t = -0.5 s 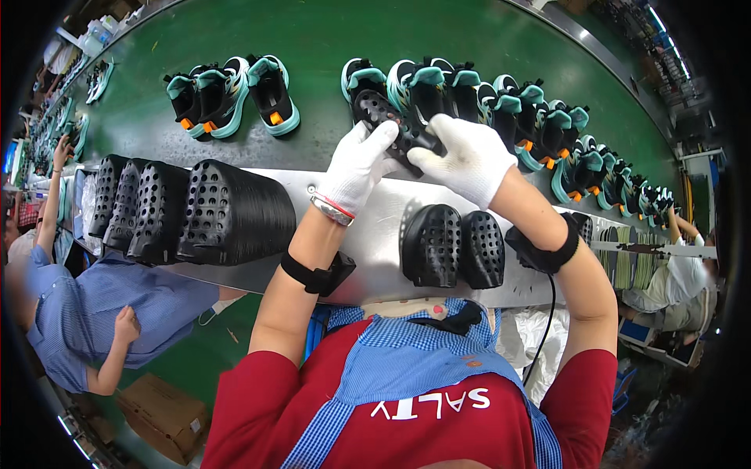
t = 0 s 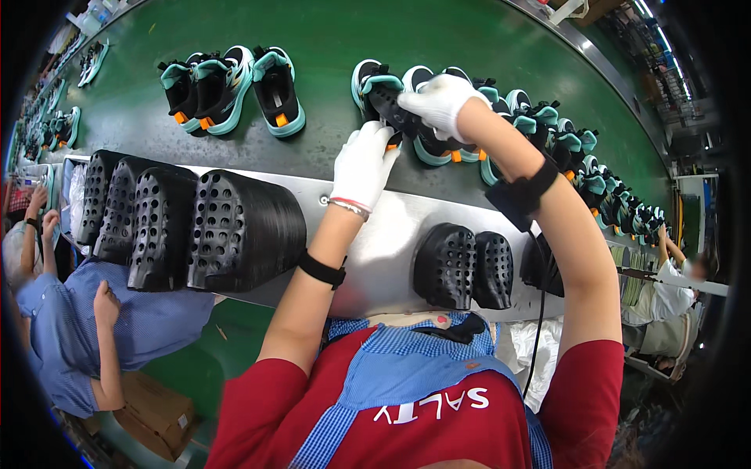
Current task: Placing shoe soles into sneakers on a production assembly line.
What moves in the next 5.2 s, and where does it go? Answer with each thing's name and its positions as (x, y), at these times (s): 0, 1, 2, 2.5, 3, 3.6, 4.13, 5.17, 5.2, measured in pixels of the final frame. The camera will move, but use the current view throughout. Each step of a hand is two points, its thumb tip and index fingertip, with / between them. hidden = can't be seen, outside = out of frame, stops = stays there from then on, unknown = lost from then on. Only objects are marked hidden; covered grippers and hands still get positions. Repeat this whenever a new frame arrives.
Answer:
black perforated shoe insert: hidden (497, 265) (549, 259) (544, 255) (565, 215) (421, 141) hidden hidden hidden
black and teal sneaker: (377, 100) (358, 101) (280, 88) stops
black and teal sneaker: (429, 127) (429, 127) (429, 127) (429, 127) (429, 127) (429, 127) (374, 91) (367, 91) (367, 90)
left hand: (394, 153)/(387, 136) (379, 142)/(366, 143) (548, 235)/(535, 233) (543, 244)/(536, 245) (568, 208)/(563, 193) (392, 112)/(400, 115) (403, 138)/(393, 132) (381, 146)/(369, 142) (382, 144)/(369, 141)
right hand: (406, 102)/(425, 116) (377, 109)/(382, 105) (545, 255)/(561, 243) (547, 254)/(560, 243) (561, 253)/(564, 212) (438, 162)/(459, 166) (388, 100)/(400, 99) (374, 113)/(368, 108) (374, 114)/(367, 107)

